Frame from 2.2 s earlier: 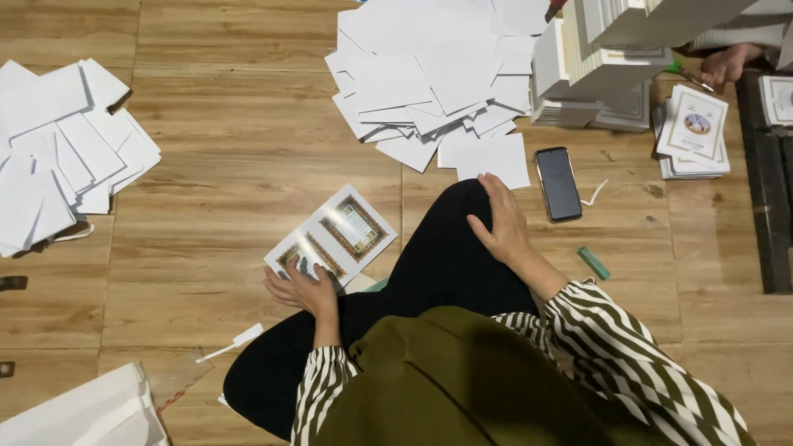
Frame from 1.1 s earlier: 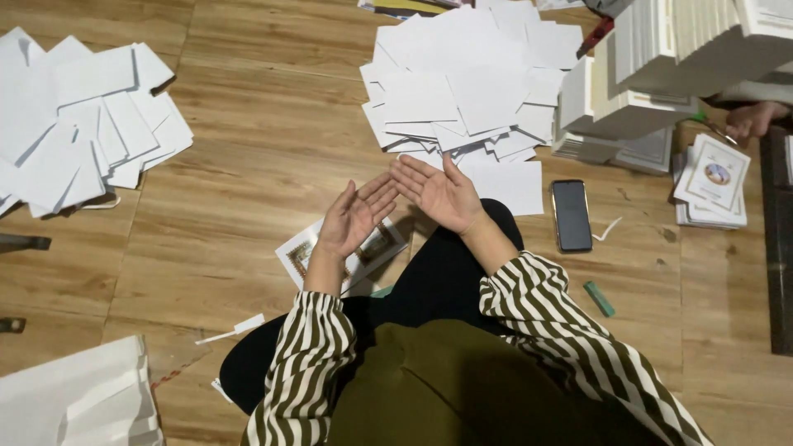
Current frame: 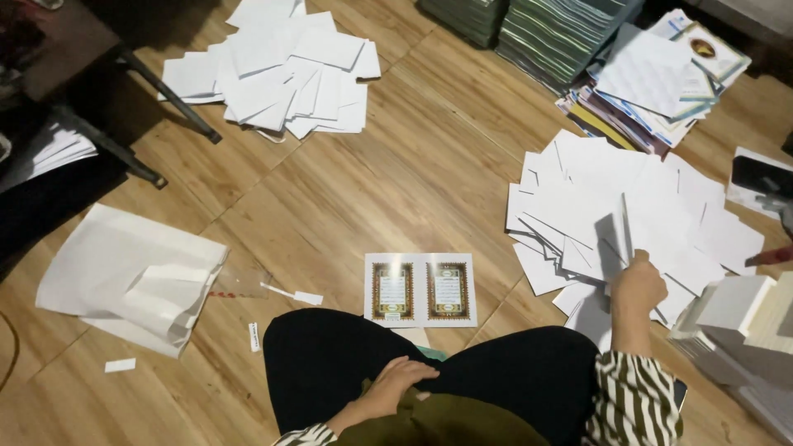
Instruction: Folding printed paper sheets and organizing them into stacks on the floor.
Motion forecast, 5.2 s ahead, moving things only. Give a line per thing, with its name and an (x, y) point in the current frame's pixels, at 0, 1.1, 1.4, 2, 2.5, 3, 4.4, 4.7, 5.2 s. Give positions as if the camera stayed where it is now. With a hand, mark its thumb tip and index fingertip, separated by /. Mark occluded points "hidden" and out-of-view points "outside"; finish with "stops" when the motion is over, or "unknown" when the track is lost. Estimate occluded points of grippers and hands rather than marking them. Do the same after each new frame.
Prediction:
folded sheet with ornate print: (624, 229) (402, 371) (406, 364) (428, 334) (435, 278) (432, 262) (432, 292) (430, 281) (419, 281)
left hand: (418, 393)/(438, 369) (415, 376)/(399, 349) (418, 379)/(400, 343) (367, 333)/(365, 330) (373, 276)/(370, 272) (386, 248)/(390, 247) (391, 300)/(386, 286) (381, 295)/(385, 286) (384, 292)/(374, 286)
right hand: (625, 275)/(630, 267) (399, 394)/(395, 383) (410, 399)/(410, 362) (484, 333)/(481, 325) (491, 283)/(495, 285) (475, 264)/(508, 243) (455, 304)/(482, 293) (469, 292)/(474, 286) (484, 268)/(502, 256)

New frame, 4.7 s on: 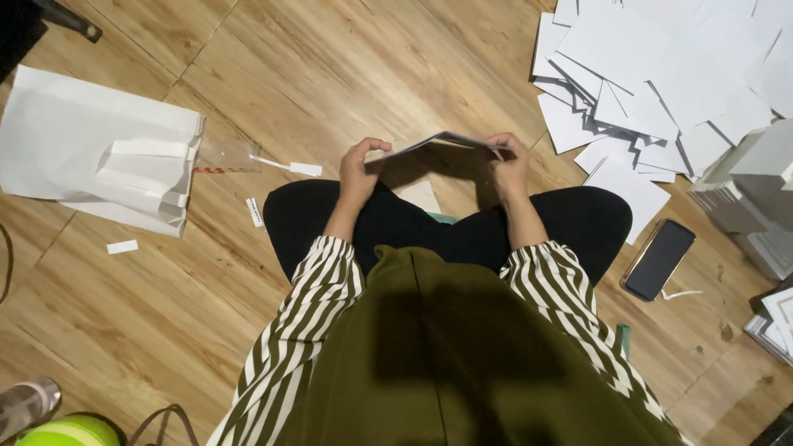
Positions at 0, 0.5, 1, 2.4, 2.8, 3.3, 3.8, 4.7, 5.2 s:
folded sheet with ornate print: hidden hidden (613, 26) (461, 190) (454, 162) (441, 100) (428, 136) stops
folded sheet with ornate print: hidden hidden hidden hidden hidden hidden hidden (639, 20) (452, 148)
left hand: (386, 157)/(390, 147) (388, 157)/(375, 152) (377, 136)/(356, 113) (459, 198)/(445, 168) (389, 166)/(395, 157) (374, 108)/(376, 107) (377, 145)/(356, 134) (397, 128)/(381, 107) (453, 168)/(449, 155)
right hand: (481, 152)/(488, 145) (500, 124)/(521, 108) (604, 77)/(609, 65) (463, 217)/(459, 187) (530, 167)/(524, 188) (512, 121)/(515, 137) (477, 155)/(498, 145) (652, 63)/(651, 62) (443, 197)/(466, 144)

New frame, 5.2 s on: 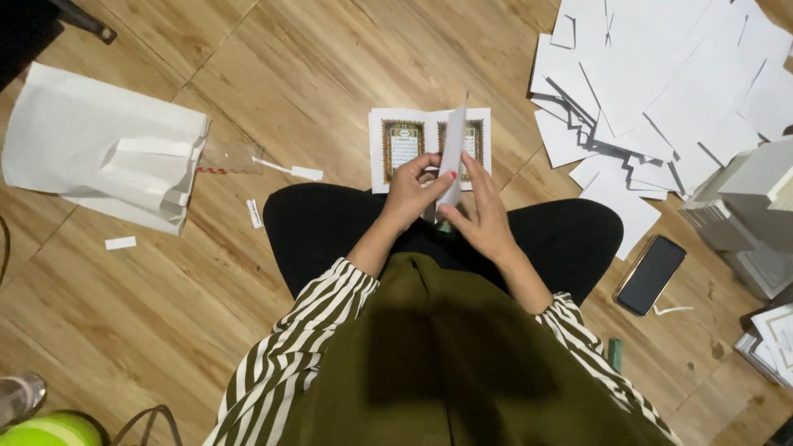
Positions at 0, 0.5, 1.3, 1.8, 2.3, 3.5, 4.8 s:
folded sheet with ornate print: (452, 155) (453, 184) (481, 153) (506, 171) (466, 124) (428, 143) (431, 155)
left hand: (452, 175)/(448, 163) (463, 215)/(445, 191) (406, 154)/(399, 149) (444, 136)/(451, 128) (422, 144)/(365, 118) (383, 163)/(372, 168) (458, 137)/(453, 122)
right hand: (441, 202)/(466, 151) (452, 225)/(454, 193) (563, 171)/(552, 186) (539, 154)/(614, 127) (533, 132)/(535, 123) (481, 163)/(491, 163) (573, 145)/(563, 128)

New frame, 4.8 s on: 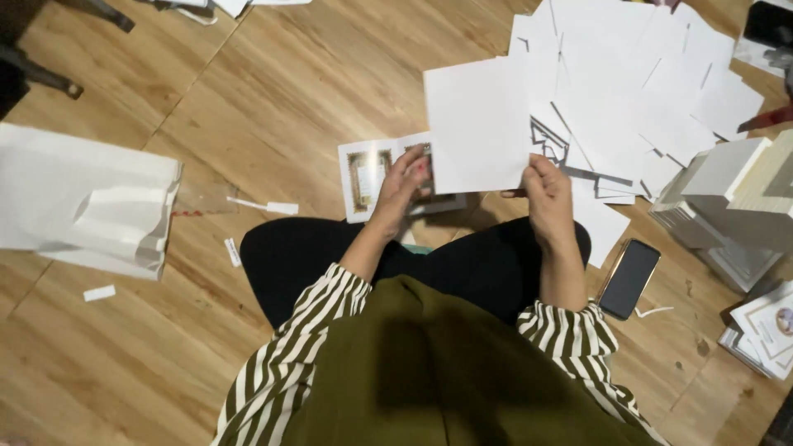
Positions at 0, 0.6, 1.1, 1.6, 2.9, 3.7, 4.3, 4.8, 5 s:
folded sheet with ornate print: (478, 125) (402, 213) (440, 213) (470, 158) (443, 196) (480, 153) (395, 160) (395, 173) (391, 170)
left hand: (418, 169)/(415, 153) (427, 228)/(413, 215) (399, 221)/(395, 215) (397, 223)/(396, 213) (397, 184)/(408, 175) (375, 180)/(355, 154) (361, 180)/(361, 176) (358, 188)/(350, 186) (356, 186)/(341, 165)
right hand: (529, 168)/(518, 151) (407, 251)/(417, 226) (460, 219)/(452, 218) (453, 170)/(477, 159) (482, 223)/(485, 222) (528, 177)/(533, 181) (451, 136)/(486, 115) (449, 178)/(462, 178) (442, 182)/(456, 181)

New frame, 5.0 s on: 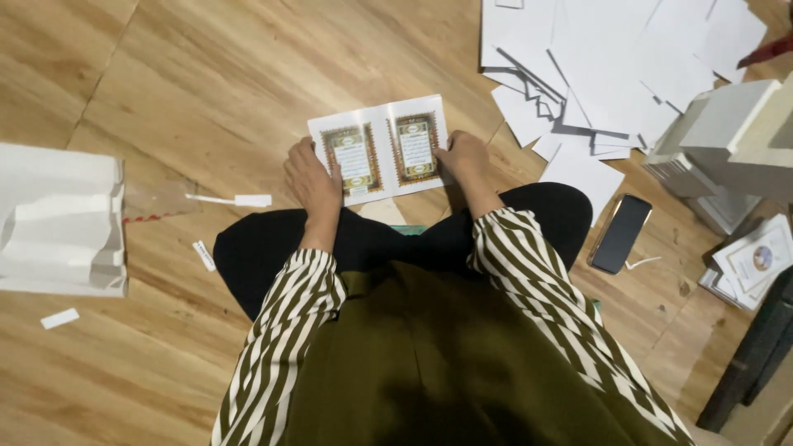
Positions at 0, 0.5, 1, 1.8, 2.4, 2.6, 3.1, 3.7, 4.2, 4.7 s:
folded sheet with ornate print: hidden hidden (586, 66) (426, 210) (458, 191) (454, 173) (469, 254) (743, 276) (412, 132) (383, 146)
left hand: (340, 167)/(321, 146) (389, 190)/(396, 152) (420, 181)/(406, 132) (455, 213)/(417, 202) (391, 213)/(377, 187) (364, 200)/(353, 187) (457, 182)/(455, 194) (548, 258)/(542, 237) (345, 134)/(331, 138) (331, 157)/(317, 156)
right hand: (434, 153)/(449, 149) (538, 58)/(583, 48) (600, 65)/(603, 56) (429, 258)/(432, 218) (555, 182)/(548, 181) (563, 177)/(561, 187) (499, 187)/(546, 151) outside (494, 129)/(511, 142) (438, 146)/(454, 145)

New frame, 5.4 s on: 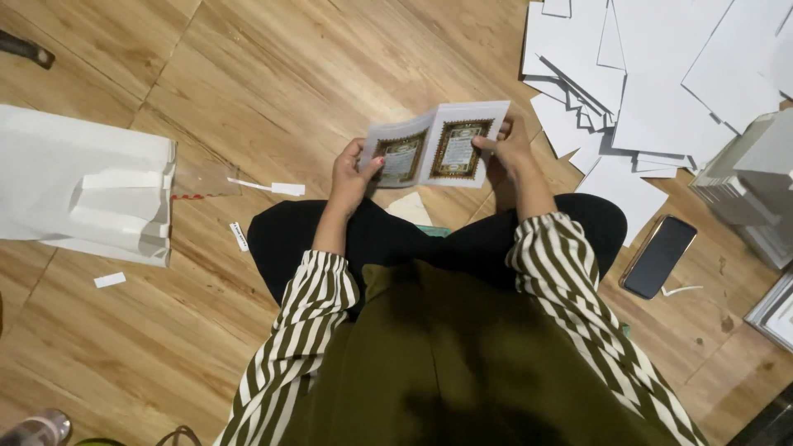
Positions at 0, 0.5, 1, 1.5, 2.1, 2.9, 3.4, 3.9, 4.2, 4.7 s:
stack of open printed sheets: (431, 147) (418, 134) (415, 124) (407, 125) stops
folded sheet with ornate print: (431, 147) (418, 131) (414, 124) (407, 125) (407, 125) (407, 125) (407, 125) (407, 125) hidden hidden
folded sheet with ornate print: hidden hidden hidden hidden (493, 149) (462, 191) (463, 171) (455, 135) (445, 97) (414, 121)
left hand: (384, 160)/(379, 148) (364, 160)/(361, 152) (365, 134)/(347, 130) (403, 159)/(417, 123) (477, 139)/(482, 126) (458, 223)/(450, 192) (410, 192)/(405, 193) (374, 167)/(370, 171) (368, 133)/(361, 138) (360, 151)/(355, 157)
right hand: (469, 141)/(502, 119) (465, 150)/(464, 133) (465, 127)/(483, 117) (607, 66)/(657, 72) (514, 185)/(519, 147) (460, 233)/(462, 206) (540, 182)/(529, 188) (548, 160)/(539, 168) (540, 120)/(535, 130) (493, 126)/(496, 135)

